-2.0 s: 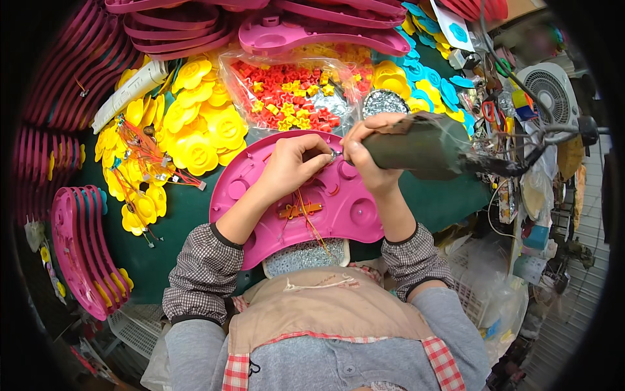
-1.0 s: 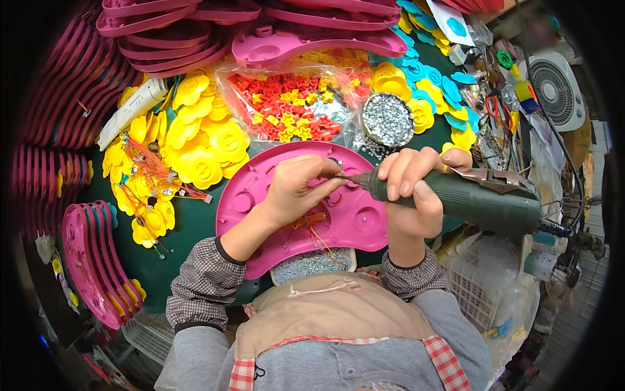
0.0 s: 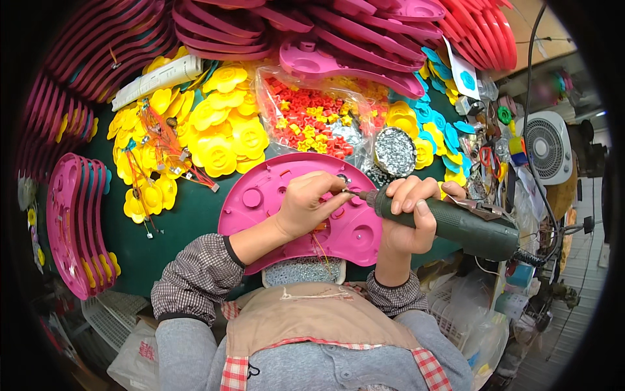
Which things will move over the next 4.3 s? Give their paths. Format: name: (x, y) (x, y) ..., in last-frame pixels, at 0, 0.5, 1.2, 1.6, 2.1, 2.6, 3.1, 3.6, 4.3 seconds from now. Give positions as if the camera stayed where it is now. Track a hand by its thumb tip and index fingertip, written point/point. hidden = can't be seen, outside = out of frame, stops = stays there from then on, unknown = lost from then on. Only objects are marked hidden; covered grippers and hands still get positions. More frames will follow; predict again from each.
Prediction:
dark green electric screwdriver: (446, 219) (423, 186) (416, 165) (460, 172) stops
orange circuit board with red wires: (318, 229) (318, 229) (318, 229) (318, 229) (305, 222) (310, 221) stops
left hand: (347, 197)/(343, 188) (337, 195)/(325, 177) (327, 198)/(316, 178) (287, 248)/(279, 241) (279, 242)/(274, 236) (287, 194)/(282, 192) (287, 192)/(282, 192) (287, 204)/(284, 191) (292, 206)/(288, 193)
right hand: (418, 205)/(454, 174) (376, 170)/(404, 149) (372, 163)/(394, 138) (413, 227)/(442, 224) (327, 181)/(325, 173) (318, 181)/(315, 175) (318, 182)/(315, 177) (316, 181)/(312, 175) (326, 183)/(322, 177)

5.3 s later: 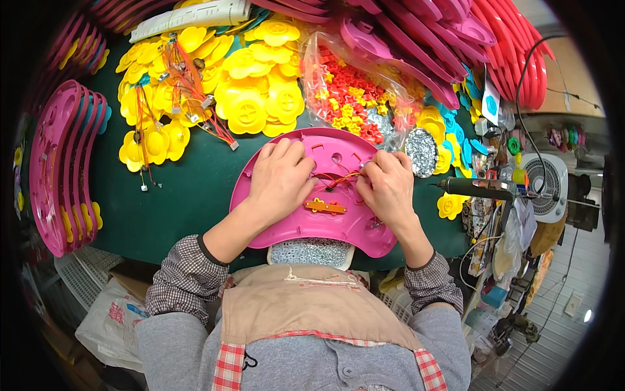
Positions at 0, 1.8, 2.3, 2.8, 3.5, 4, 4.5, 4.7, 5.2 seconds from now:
pink plastic toy panel with wiring: (315, 189) (302, 167) (44, 154) (36, 163) stops
orange circuit board with red wires: (326, 202) (313, 180) (49, 154) hidden hidden hidden hidden hidden hidden
yellow plastic flower: hidden hidden hidden hidden (206, 161) (235, 195) (243, 196) (238, 204) (249, 203)
blue plastic flower: hidden hidden hidden hidden hidden hidden (412, 215) (380, 209) (401, 224)
left hand: (313, 181)/(309, 169) (194, 171)/(193, 164) (33, 234)/(35, 228) (225, 143)/(218, 103) (192, 175)/(201, 161) (234, 210)/(237, 199) (242, 206)/(247, 197) (240, 212)/(243, 204) (252, 207)/(252, 198)
right hand: (363, 175)/(368, 175) (412, 197)/(420, 187) (387, 185)/(387, 180) (377, 184)/(380, 177) (450, 201)/(461, 198) (461, 176)/(468, 172) (398, 208)/(399, 201) (370, 194)/(379, 182) outside

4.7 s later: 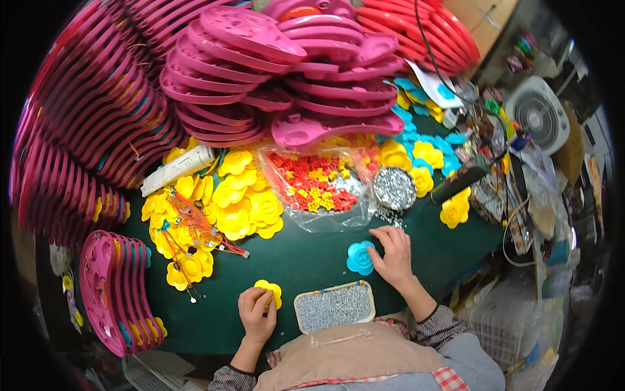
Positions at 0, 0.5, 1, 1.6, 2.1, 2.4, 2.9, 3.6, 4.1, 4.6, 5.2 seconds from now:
pink plastic toy panel with star holes: (252, 34) (256, 30) (290, 197) (250, 210) (300, 232) (310, 219) (313, 245) (309, 243) (303, 238) (298, 259) (301, 252)
left hand: (272, 300)/(271, 293) (278, 293)/(274, 287) (249, 256)/(239, 234) (193, 287)/(194, 264) (209, 275)/(216, 253) (241, 264)/(226, 243) (254, 282)/(239, 266) (250, 279)/(238, 265) (250, 269)/(238, 250) (261, 297)/(244, 283) (257, 292)/(239, 277)
right hand: (371, 244)/(373, 231) (304, 64)/(299, 52) (316, 282)/(298, 283) outside (370, 231)/(368, 205) (377, 225)/(381, 201) (371, 249)/(375, 225) (369, 252)/(375, 227) (367, 246)/(373, 223) (372, 247)/(371, 223) (363, 252)/(366, 226)

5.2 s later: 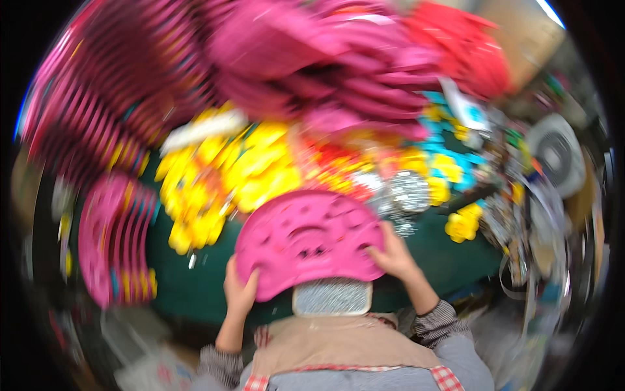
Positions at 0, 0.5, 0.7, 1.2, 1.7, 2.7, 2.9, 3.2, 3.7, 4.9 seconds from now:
pink plastic toy panel with star holes: (308, 238) (318, 228) (319, 227) (325, 227) (314, 231) (314, 225) (315, 226) (313, 226) (309, 225) (313, 229)
left hand: (257, 271)/(241, 253) (277, 259)/(253, 230) (282, 257)/(257, 226) (283, 255)/(258, 220) (257, 258)/(245, 240) (259, 252)/(250, 238) (260, 251)/(251, 238) (259, 251)/(250, 239) (256, 252)/(247, 238) (258, 256)/(250, 247)
right hand: (367, 249)/(374, 224) (346, 242)/(352, 216) (346, 242)/(351, 216) (349, 244)/(355, 218) (368, 242)/(376, 218) (379, 235)/(383, 212) stops

